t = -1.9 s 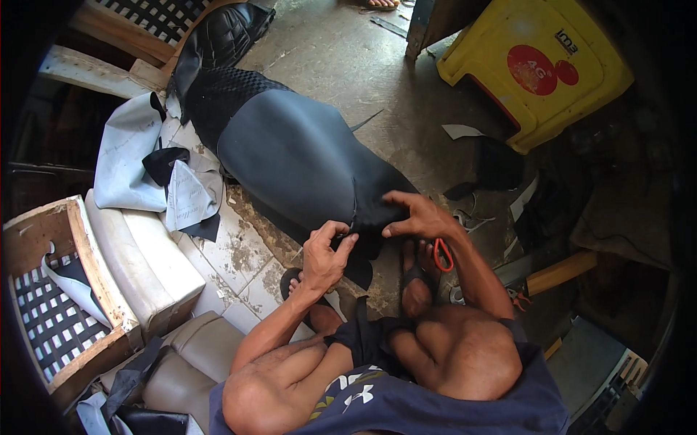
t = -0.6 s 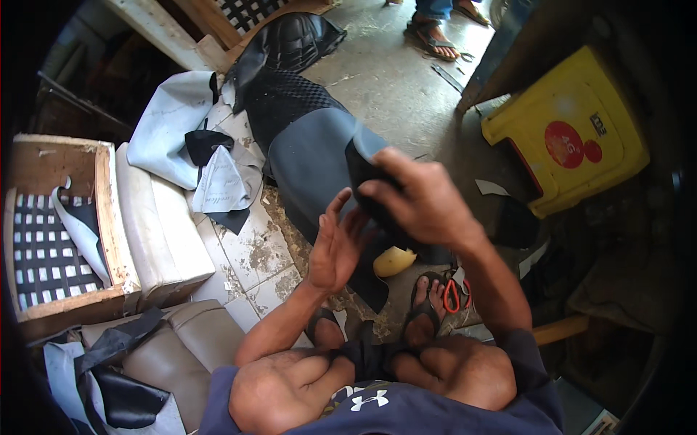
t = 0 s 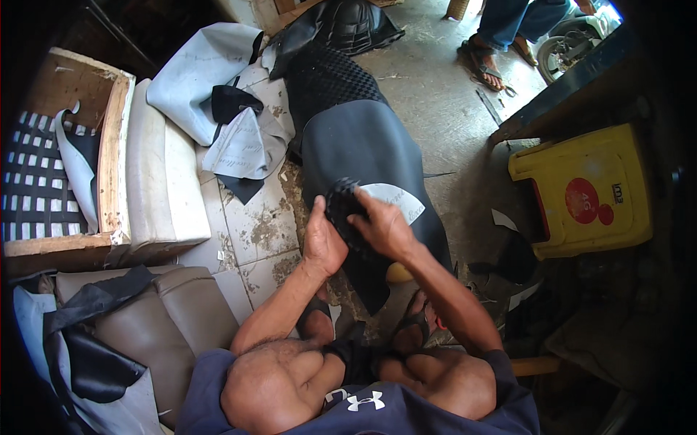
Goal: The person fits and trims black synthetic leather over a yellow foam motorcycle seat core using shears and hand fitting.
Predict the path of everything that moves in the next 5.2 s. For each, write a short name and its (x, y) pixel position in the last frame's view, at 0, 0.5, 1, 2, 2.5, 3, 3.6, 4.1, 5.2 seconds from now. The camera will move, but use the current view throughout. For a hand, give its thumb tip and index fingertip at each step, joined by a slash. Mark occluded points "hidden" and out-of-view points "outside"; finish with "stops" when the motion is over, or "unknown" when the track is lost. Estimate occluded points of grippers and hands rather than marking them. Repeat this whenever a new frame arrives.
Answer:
black checkered leather piece: (357, 209) (349, 197) (362, 191) stops
orange-handled shears: (440, 320) (440, 320) (440, 320) (472, 310) (467, 299) (429, 253) (423, 247) (423, 245) (400, 223)
left hand: (315, 196)/(340, 189) (343, 195)/(349, 187) (349, 191)/(340, 175) (375, 225)/(374, 200) (377, 226)/(371, 202) (382, 229)/(372, 205) (383, 229)/(372, 204) (384, 230)/(367, 204) (386, 230)/(365, 206)
right hand: (347, 221)/(353, 191) (359, 216)/(369, 173) (382, 203)/(394, 174) (467, 312)/(491, 304) (466, 316)/(486, 300) (430, 276)/(450, 254) (424, 270)/(444, 250) (422, 265)/(437, 250) (402, 245)/(426, 230)

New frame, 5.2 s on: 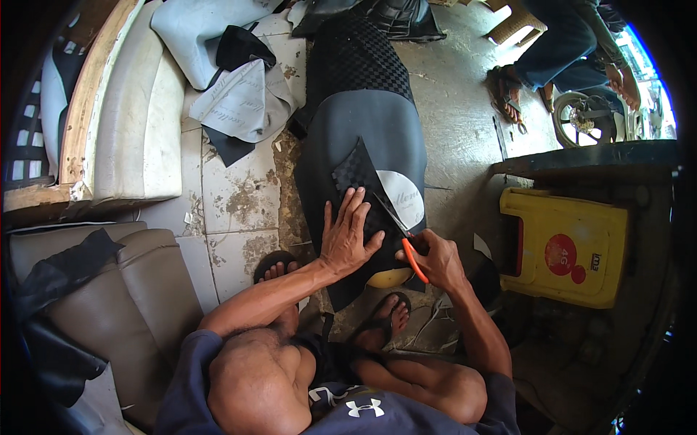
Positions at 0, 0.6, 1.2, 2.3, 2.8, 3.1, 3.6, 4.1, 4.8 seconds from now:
black checkered leather piece: (368, 191) (366, 189) (365, 190) (375, 193) (377, 199) (369, 207) (360, 220) (360, 225) (353, 240)
orange-handled shears: (405, 236) (400, 223) (394, 215) (402, 233) (409, 238) (412, 241) (407, 241) (404, 242) (412, 244)
left hand: (381, 234)/(367, 204) (380, 235)/(369, 202) (380, 231)/(363, 197) (381, 196)/(387, 187) (384, 212)/(387, 203) (374, 219)/(374, 214) (381, 211)/(382, 206) (380, 209)/(380, 210) (378, 221)/(380, 219)
right hand: (396, 255)/(419, 244) (393, 240)/(415, 230) (387, 231)/(408, 224) (396, 255)/(396, 248) (402, 264)/(403, 250) (400, 273)/(407, 255) (394, 279)/(407, 257) (390, 275)/(406, 257) (405, 285)/(419, 254)

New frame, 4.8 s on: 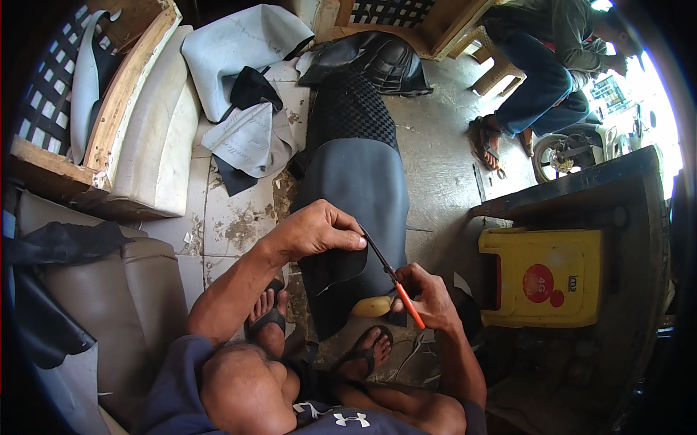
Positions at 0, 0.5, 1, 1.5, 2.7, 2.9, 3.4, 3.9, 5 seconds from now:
black checkered leather piece: (340, 261) (331, 260) (356, 317) (365, 337) (366, 302) (382, 301) (369, 313) (366, 270) (361, 261)
orange-handled shears: (393, 277) (413, 283) (458, 331) stops
motorcycle seat with black leather cover: (353, 179) (353, 179) (353, 179) (353, 179) (353, 179) (353, 179) (356, 201) (390, 171) (404, 181)
left hand: (362, 245)/(364, 245) (351, 242)/(351, 243) (362, 307)/(364, 303) (358, 339)/(366, 314) (346, 287)/(344, 264) (323, 225)/(302, 212) (341, 250)/(310, 219) (360, 202)/(337, 170) (344, 250)/(336, 250)
right hand: (385, 306)/(399, 281) (401, 290)/(417, 277) (364, 334)/(374, 309) (376, 328)/(379, 315) (391, 304)/(392, 299) (404, 296)/(404, 291) (390, 303)/(392, 299) (391, 273)/(391, 271) (389, 262)/(388, 263)

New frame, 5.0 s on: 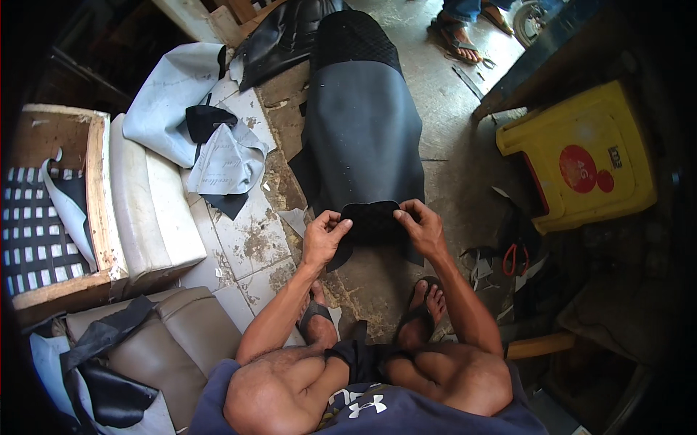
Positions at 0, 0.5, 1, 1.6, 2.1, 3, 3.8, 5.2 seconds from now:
black checkered leather piece: (371, 222) (365, 233) (357, 228) (350, 218) (356, 212) (336, 200) (333, 203) (353, 209)
orange-handled shears: (515, 251) (515, 251) (515, 251) (515, 251) (524, 257) (463, 272) (402, 265) (399, 263)
left hand: (350, 219)/(345, 222) (355, 220)/(363, 204) (345, 208)/(354, 203) (339, 208)/(346, 201) (363, 222)/(360, 208) (343, 205)/(338, 186) (344, 208)/(336, 188) (366, 230)/(359, 200)
right hand: (399, 211)/(401, 211) (370, 216)/(374, 207) (366, 228)/(386, 187) (369, 241)/(373, 234) (507, 239)/(520, 233) (457, 277)/(465, 266) (393, 300)/(412, 265) (387, 294)/(406, 265)

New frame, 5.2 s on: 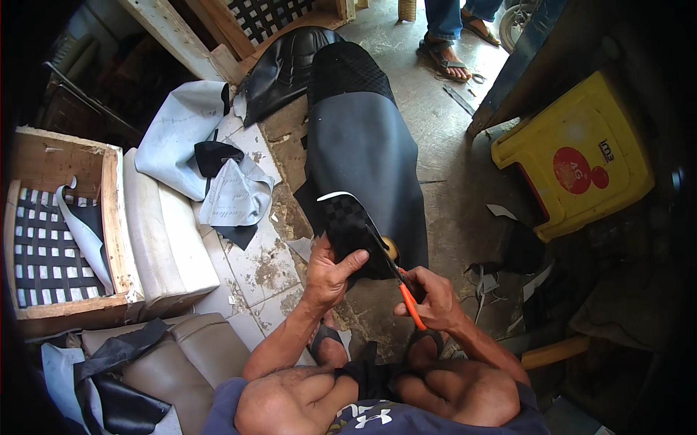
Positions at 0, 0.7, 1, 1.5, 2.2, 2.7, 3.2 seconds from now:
black checkered leather piece: (353, 235) (358, 238) (364, 244) (370, 249) (380, 253) stops
left hand: (366, 254)/(358, 226) (358, 233)/(361, 222) (367, 240)/(368, 231) (374, 241)/(378, 233) (382, 231)/(386, 225) (386, 231)/(391, 228) (387, 235)/(391, 229)
right hand: (390, 313)/(408, 285) (390, 315)/(410, 287) (388, 311)/(408, 283) (393, 310)/(411, 286) (403, 306)/(415, 279) (413, 304)/(419, 278) (411, 303)/(415, 278)

